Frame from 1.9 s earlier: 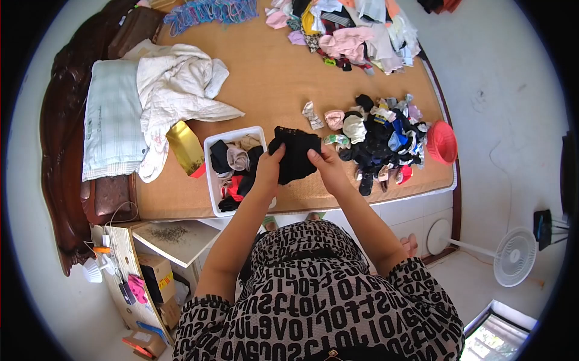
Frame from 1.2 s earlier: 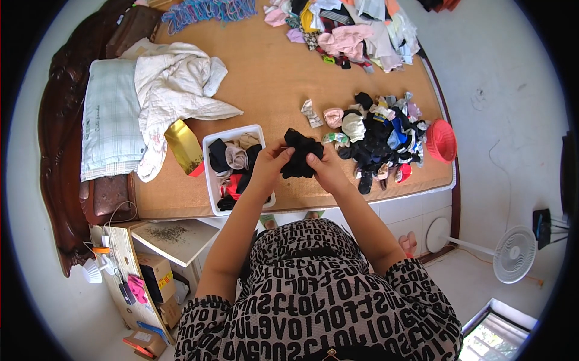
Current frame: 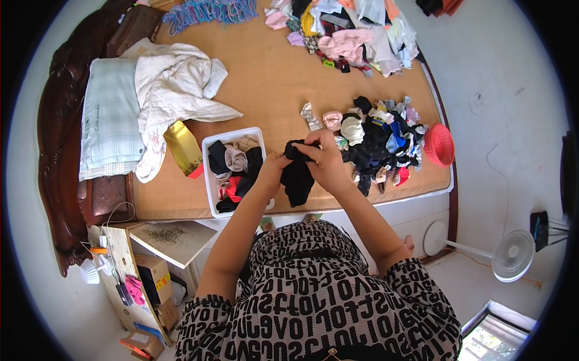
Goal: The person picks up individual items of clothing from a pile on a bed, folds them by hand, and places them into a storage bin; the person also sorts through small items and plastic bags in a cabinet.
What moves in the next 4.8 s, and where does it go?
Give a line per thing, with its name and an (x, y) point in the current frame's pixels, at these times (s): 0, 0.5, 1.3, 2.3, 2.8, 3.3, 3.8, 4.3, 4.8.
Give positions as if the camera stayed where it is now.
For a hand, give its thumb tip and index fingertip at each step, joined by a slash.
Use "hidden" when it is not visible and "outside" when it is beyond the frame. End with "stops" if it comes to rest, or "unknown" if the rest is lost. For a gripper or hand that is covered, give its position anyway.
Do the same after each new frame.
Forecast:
black underwear: (297, 173) (296, 167) (291, 171) (309, 143) (305, 141) (308, 148) (303, 161) (292, 188) (285, 175)
left hand: (291, 153)/(298, 160) (297, 160)/(301, 154) (288, 151)/(301, 157) (306, 150)/(302, 147) (295, 152)/(290, 140) (292, 151)/(288, 142) (299, 152)/(299, 151) (284, 167)/(292, 169) (271, 166)/(279, 166)
right hand: (307, 158)/(301, 145) (310, 156)/(308, 139) (315, 162)/(307, 154) (313, 149)/(314, 137) (300, 155)/(309, 137) (311, 157)/(315, 152) (311, 158)/(300, 156) (301, 182)/(295, 180) (291, 172)/(284, 174)

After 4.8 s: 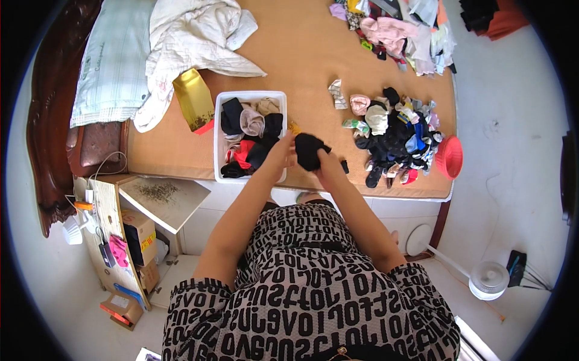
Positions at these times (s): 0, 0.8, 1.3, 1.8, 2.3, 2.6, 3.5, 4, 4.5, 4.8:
black underwear: (309, 151) (247, 144) hidden hidden hidden hidden hidden hidden hidden hidden
pale pink underwear: (359, 105) (359, 105) (339, 118) (328, 140) (337, 134) (356, 117) (353, 119) (341, 145) (337, 143) (343, 133)
left hand: (299, 139)/(305, 140) (255, 153)/(243, 144) (312, 159)/(311, 156) (321, 147)/(319, 141) (283, 117)/(286, 103) (264, 102)/(257, 87) (291, 101)/(288, 99) (336, 109)/(368, 126) (276, 96)/(296, 106) (286, 90)/(311, 97)
right hand: (317, 150)/(308, 149) (340, 129)/(339, 126) (342, 122)/(344, 115) (332, 147)/(330, 147) (378, 142)/(368, 132) (419, 146)/(415, 131) (387, 134)/(396, 129) (335, 138)/(333, 129) (391, 131)/(368, 122) (390, 128)/(387, 117)

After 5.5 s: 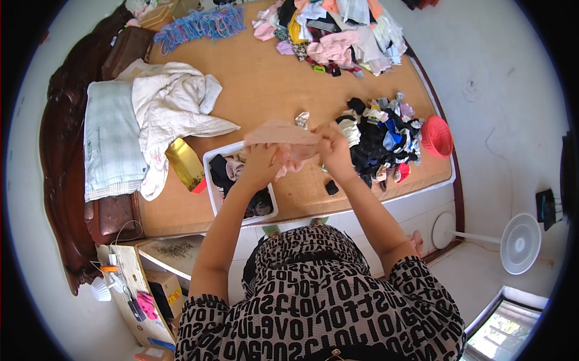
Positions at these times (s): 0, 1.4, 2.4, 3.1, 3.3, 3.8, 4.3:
pale pink underwear: (286, 144) (279, 147) (282, 157) (283, 154) (293, 147) (295, 167) (282, 160)
left hand: (285, 154)/(280, 146) (232, 147)/(237, 148) (227, 148)/(224, 143) (256, 137)/(251, 133) (286, 149)/(281, 137) (278, 148)/(287, 131) (264, 139)/(265, 129)
right hand: (325, 137)/(320, 137) (345, 116)/(351, 115) (339, 144)/(343, 143) (312, 136)/(313, 139) (296, 140)/(292, 144) (295, 154)/(294, 134) (294, 165)/(301, 165)

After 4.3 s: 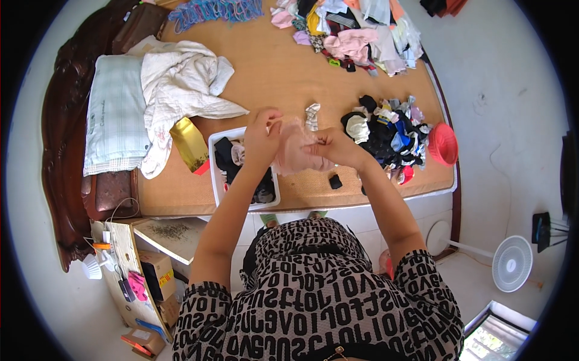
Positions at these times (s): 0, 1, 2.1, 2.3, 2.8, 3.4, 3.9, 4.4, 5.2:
pale pink underwear: (295, 148) (309, 156) (287, 156) (289, 165) (300, 177) (290, 189) (294, 183) (290, 195) (292, 191)
left hand: (279, 125)/(280, 115) (280, 150)/(282, 151) (265, 155)/(296, 147) (263, 160)/(294, 150) (300, 172)/(295, 157) (284, 184)/(297, 173) (293, 192)/(300, 176) (288, 181)/(297, 178) (290, 176)/(297, 177)
right hand: (307, 155)/(313, 155) (312, 142)/(318, 135) (290, 162)/(295, 158) (289, 159)/(295, 155) (318, 158)/(317, 166) (306, 151)/(289, 155) (308, 138)/(296, 138) (300, 174)/(294, 173) (293, 175)/(289, 164)

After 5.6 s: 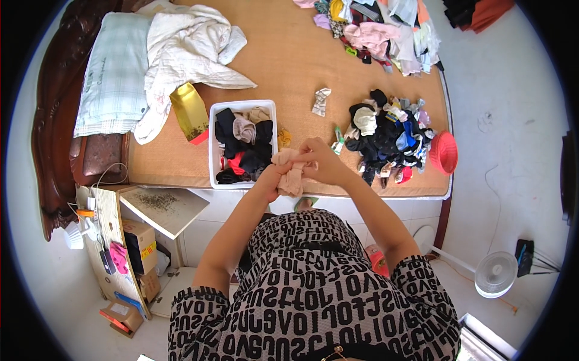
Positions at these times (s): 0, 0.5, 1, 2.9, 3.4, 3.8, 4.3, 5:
pale pink underwear: (290, 171) (291, 153) (285, 142) (288, 174) (297, 163) (303, 162) (300, 155) (247, 143)
left hand: (291, 161)/(298, 160) (288, 156)/(292, 150) (287, 153)/(283, 148) (270, 159)/(274, 153) (290, 162)/(305, 165) (298, 177)/(295, 162) (289, 168)/(286, 152) (250, 159)/(232, 154)
right hand: (302, 167)/(296, 154) (301, 150)/(301, 138) (293, 157)/(293, 138) (292, 170)/(289, 168) (303, 159)/(297, 152) (313, 157)/(302, 151) (308, 150)/(299, 150) (349, 146)/(348, 140)

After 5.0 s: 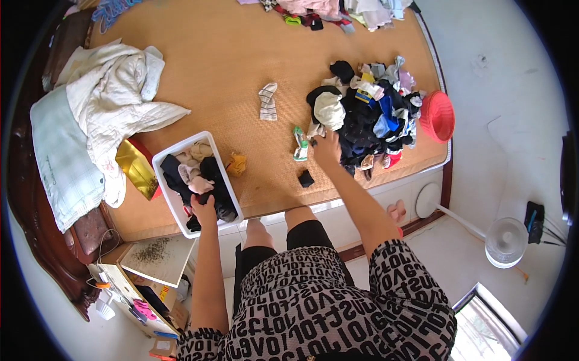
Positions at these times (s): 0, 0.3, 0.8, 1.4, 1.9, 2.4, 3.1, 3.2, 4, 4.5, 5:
cream ribbed underwear: (329, 110) (327, 106) (316, 156) (286, 221) (251, 230) (241, 200) (234, 217) (239, 210) (240, 212) (233, 225) (226, 231)
left hand: (211, 196)/(193, 195) (261, 197)/(257, 190) (305, 172)/(302, 154) (279, 194)/(281, 181) (253, 220)/(250, 203) (239, 201)/(228, 186) (224, 209)/(220, 189) (230, 212)/(222, 190) (224, 235)/(225, 225) (232, 240)/(232, 231) (231, 235)/(205, 229)
right hand: (316, 148)/(314, 140) (328, 124)/(327, 124) (309, 167)/(313, 145) (304, 208)/(313, 167) (263, 221)/(256, 195) (252, 175)/(248, 173) (240, 211)/(235, 190) (240, 202)/(239, 187) (248, 181)/(242, 175) (233, 207)/(227, 201) (227, 222)/(220, 208)

